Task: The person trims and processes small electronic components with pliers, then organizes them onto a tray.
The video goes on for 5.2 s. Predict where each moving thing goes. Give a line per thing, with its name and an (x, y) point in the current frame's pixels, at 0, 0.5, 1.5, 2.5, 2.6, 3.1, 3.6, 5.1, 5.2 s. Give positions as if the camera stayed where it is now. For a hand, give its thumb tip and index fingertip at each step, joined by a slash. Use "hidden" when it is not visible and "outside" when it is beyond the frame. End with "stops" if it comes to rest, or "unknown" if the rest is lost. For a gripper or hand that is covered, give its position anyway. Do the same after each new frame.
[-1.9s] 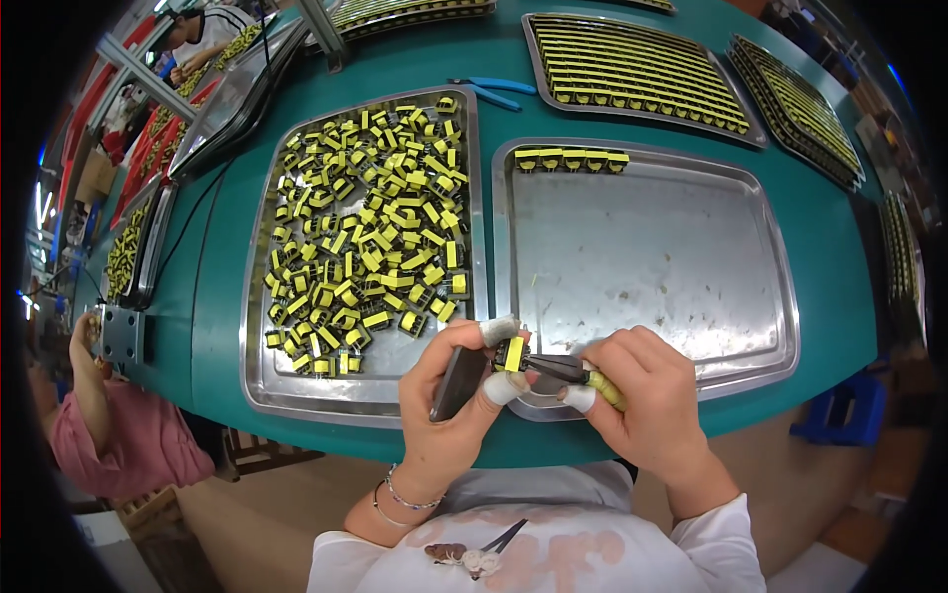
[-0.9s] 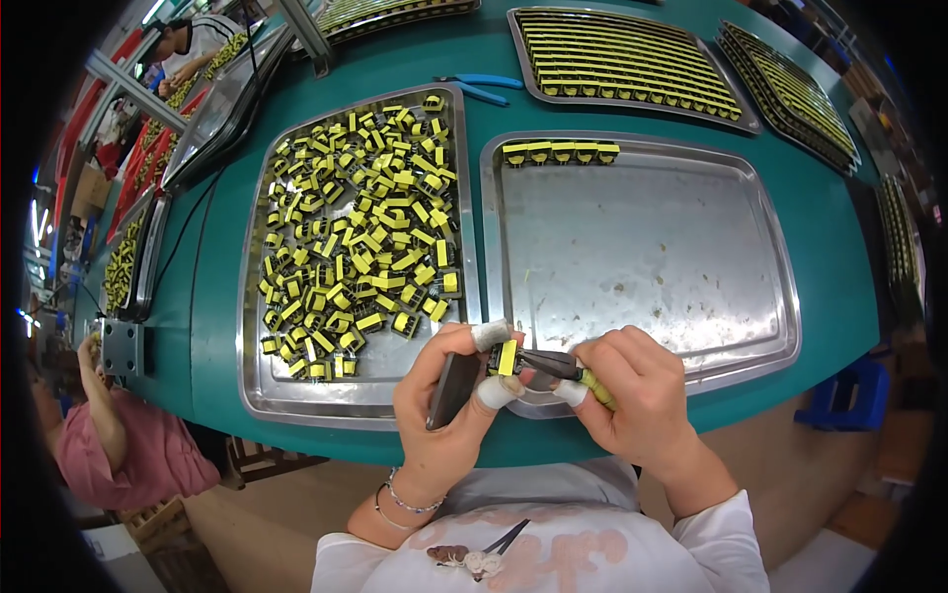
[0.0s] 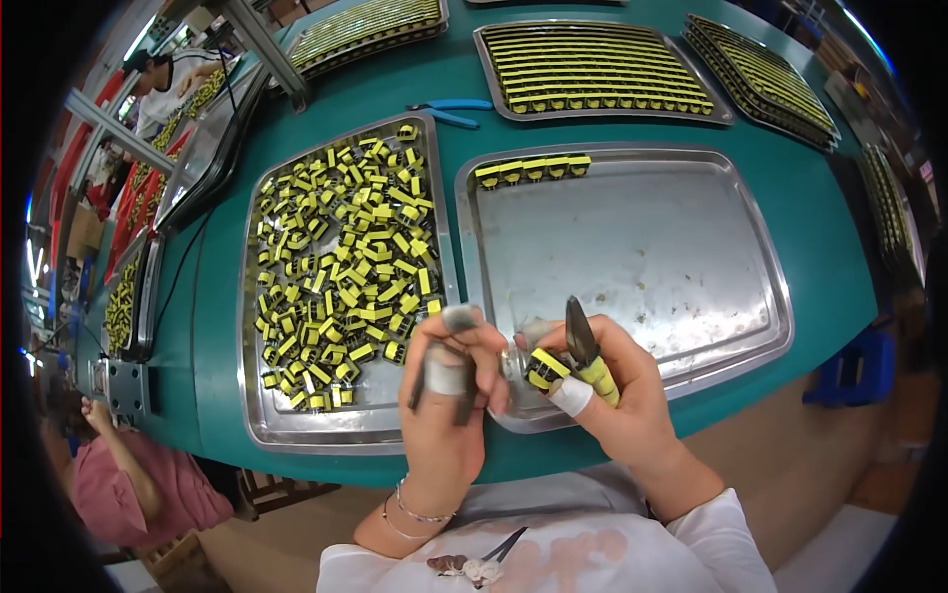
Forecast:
pliers with yellow-green handles: (587, 356) (554, 405) (568, 391) (683, 374) (700, 306) (663, 156) (607, 152) (620, 388) (597, 400)
dark flat rectangular plate: (444, 385) (472, 382) (500, 403) hidden hidden (355, 377) (360, 397) (391, 416) (407, 410)
small yellow and black transformer: (545, 369) (506, 383) (522, 392) (639, 364) (650, 300) (639, 164) (599, 163) stops
small yellow and black transformer: hidden hidden hidden hidden hidden hidden hidden (433, 387) (463, 392)
left hand: (434, 355)/(470, 314) (360, 391)/(475, 271) (470, 421)/(499, 286) (453, 389)/(456, 329) (351, 388)/(348, 331) (338, 367)/(328, 311) (347, 378)/(344, 339) (439, 409)/(423, 354) (467, 415)/(458, 354)
right hand: (553, 391)/(543, 349) (544, 407)/(519, 368) (538, 406)/(529, 377) (645, 373)/(655, 343) (664, 313)/(672, 278) (661, 179)/(654, 139) (610, 169)/(604, 140) (594, 400)/(599, 369) (576, 412)/(579, 381)

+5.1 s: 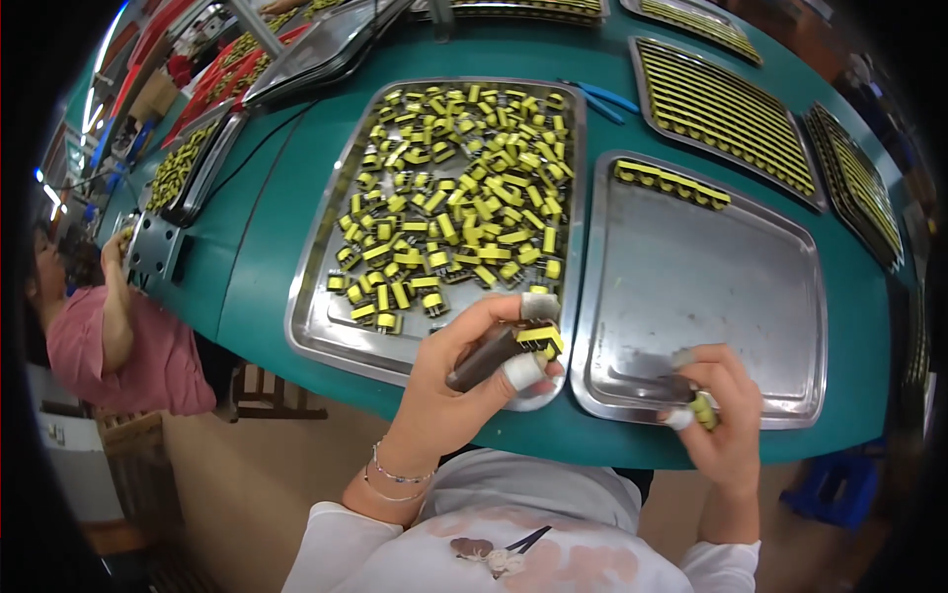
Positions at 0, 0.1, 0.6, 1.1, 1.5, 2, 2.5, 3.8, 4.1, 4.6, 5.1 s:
pliers with yellow-green handles: (693, 400) (670, 405) (661, 392) (651, 385) (651, 391) (645, 386) (647, 390) (680, 406) (666, 414) (661, 428) (667, 403)
dark flat rectangular plate: (483, 357) (505, 356) (527, 349) (535, 363) (537, 363) (538, 362) (539, 370) (612, 347) (619, 358) (624, 390) (604, 371)
small yellow and black transformer: (539, 341) (570, 355) (584, 344) (597, 362) (597, 368) (595, 356) (594, 356) (649, 382) (636, 382) (636, 399) (626, 383)
left hand: (540, 365)/(537, 306) (574, 378)/(571, 318) (580, 356)/(583, 299) (590, 373)/(599, 334) (593, 378)/(598, 337) (602, 378)/(593, 336) (606, 378)/(590, 337) (611, 320)/(642, 288) (619, 341)/(658, 296) (629, 426)/(655, 299) (554, 356)/(631, 262)
right hand: (666, 405)/(682, 378) (645, 412)/(663, 382) (651, 411)/(660, 375) (654, 396)/(657, 369) (650, 404)/(655, 376) (639, 402)/(650, 372) (633, 406)/(651, 379) (639, 401)/(662, 368) (637, 411)/(648, 368) (627, 419)/(642, 374) (629, 412)/(636, 360)

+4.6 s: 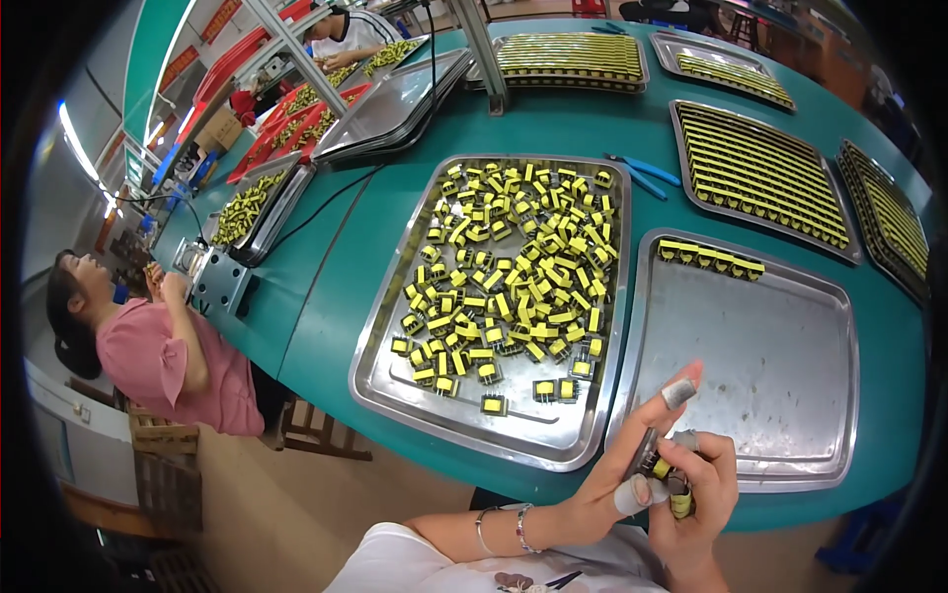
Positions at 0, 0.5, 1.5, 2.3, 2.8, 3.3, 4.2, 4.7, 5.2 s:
pliers with yellow-green handles: (680, 492) (687, 470) (667, 485) (662, 483) (681, 500) (682, 511) (794, 274) (777, 268) (707, 454)
dark flat rectangular plate: (643, 458) (625, 443) (623, 459) hidden hidden hidden (481, 394) (552, 424) (583, 426)
small yellow and black transformer: (659, 466) (652, 452) (636, 465) hidden hidden hidden (782, 280) (769, 274) (770, 277)
small yellow and black transformer: (545, 390) (545, 390) (545, 390) (545, 390) (545, 390) (545, 390) (510, 374) (605, 419) (637, 423)
left hand: (638, 489)/(682, 377) (578, 431)/(661, 344) (588, 475)/(651, 356) (606, 488)/(645, 389) (679, 458)/(692, 398) (662, 474)/(696, 426) (504, 385)/(501, 340) (591, 413)/(609, 386) (629, 422)/(643, 382)
right hand: (651, 483)/(665, 444) (653, 477)/(660, 432) (645, 487)/(651, 451) (633, 485)/(638, 453) (674, 480)/(666, 472) (680, 502)/(671, 479) (788, 287)/(795, 257) (773, 280)/(779, 254) (694, 471)/(701, 437)

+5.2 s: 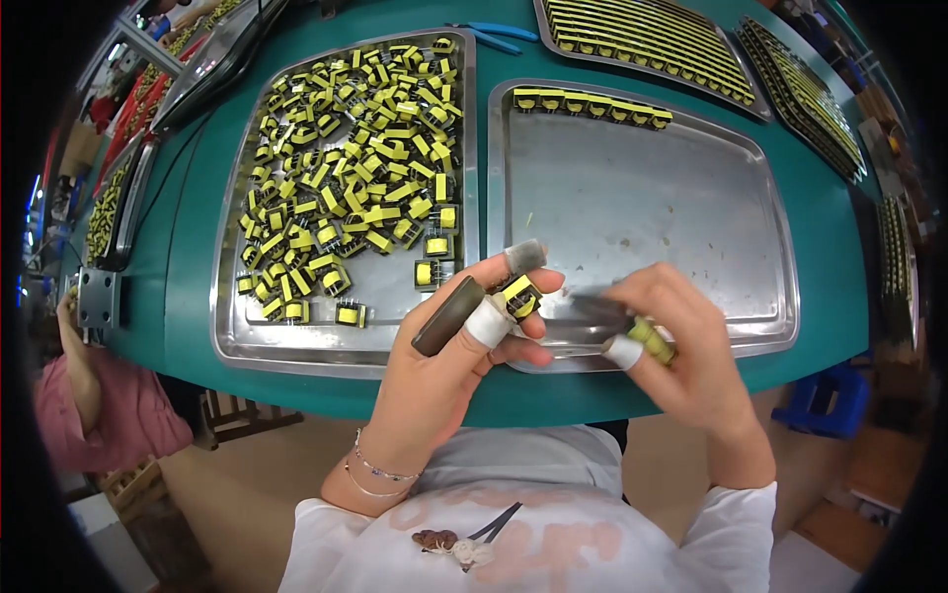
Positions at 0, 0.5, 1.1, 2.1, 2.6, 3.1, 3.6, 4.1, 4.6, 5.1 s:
pliers with yellow-green handles: (628, 325) (596, 320) (606, 328) (599, 341) (609, 332) (637, 320) (626, 345) (594, 359) (595, 351) (553, 428)
dark flat rectangular plate: (447, 316) (450, 320) (457, 325) (461, 346) (461, 330) (526, 336) (496, 289) (514, 316) (533, 315) hidden
small yellow and black transformer: (518, 298) (521, 317) (532, 320) (527, 322) (529, 307) (616, 334) (588, 325) (550, 323) (550, 331) hidden
left hand: (502, 297)/(518, 246) (508, 318)/(522, 280) (534, 334)/(528, 277) (545, 346)/(507, 297) (541, 328)/(507, 280) (591, 323)/(573, 257) (421, 247)/(518, 191) (432, 301)/(534, 189) (492, 335)/(561, 197) (547, 354)/(571, 288)
right hand: (616, 348)/(613, 304) (604, 345)/(588, 304) (601, 347)/(599, 311) (587, 356)/(590, 322) (587, 344)/(600, 316) (607, 362)/(581, 301) (557, 364)/(589, 307) (564, 365)/(558, 309) (568, 361)/(558, 317) (542, 402)/(532, 381)

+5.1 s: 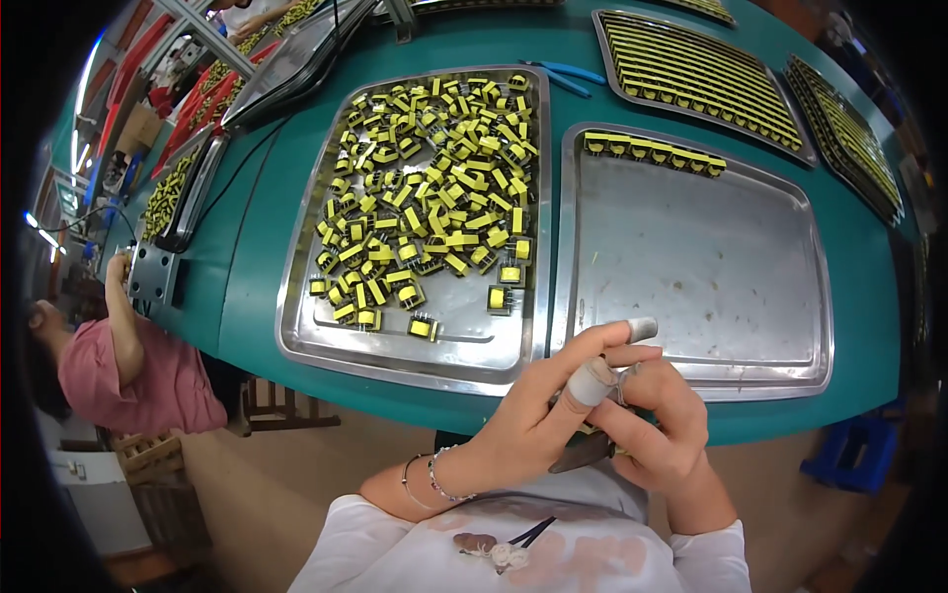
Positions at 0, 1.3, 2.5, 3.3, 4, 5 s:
pliers with yellow-green handles: (600, 446) (733, 165) (642, 367) (644, 360) (640, 360) (618, 389)
dark flat rectangular plate: hidden (458, 344) (512, 351) (509, 354) (514, 362) (535, 364)
small yellow and black transformer: (422, 328) (482, 320) (578, 339) (574, 336) (580, 340) (578, 371)
left hand: (605, 377)/(628, 322) (474, 339)/(477, 293) (573, 354)/(573, 307) (576, 356)/(559, 311) (580, 356)/(566, 311) (435, 340)/(554, 253)
right hand: (592, 424)/(587, 401) (734, 179)/(736, 152) (636, 385)/(641, 351) (634, 382)/(641, 350) (630, 377)/(637, 344) (576, 392)/(581, 349)

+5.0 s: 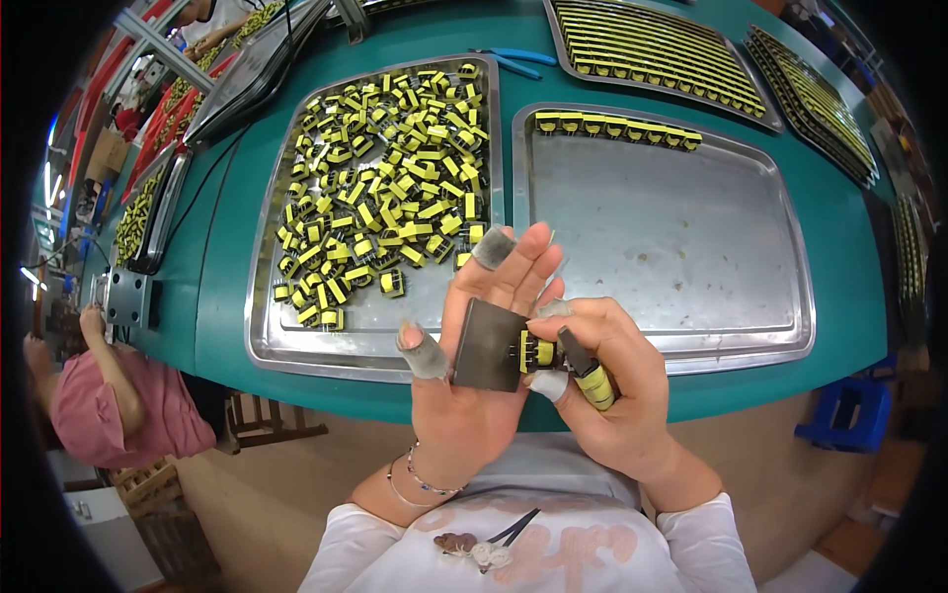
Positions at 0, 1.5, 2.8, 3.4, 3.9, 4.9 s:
pliers with yellow-green handles: (585, 368) (607, 401) (748, 156) (714, 139) (670, 301) (600, 357)
dark flat rectangular plate: (490, 347) (534, 370) (439, 341) (440, 340) (405, 347) (467, 366)
small yellow and black transformer: (536, 351) (545, 384) (733, 159) (710, 147) stops
small yellow and black transformer: (463, 291) (463, 291) (463, 291) (464, 307) (460, 317) (524, 343)
left hand: (380, 329)/(505, 233) (476, 326)/(589, 271) (444, 330)/(456, 290) (453, 336)/(463, 295) (447, 316)/(474, 283) (537, 367)/(512, 315)
right hand: (543, 374)/(542, 329) (574, 394)/(547, 358) (748, 174)/(746, 140) (708, 153)/(713, 127) (659, 328)/(654, 285) (598, 371)/(597, 337)

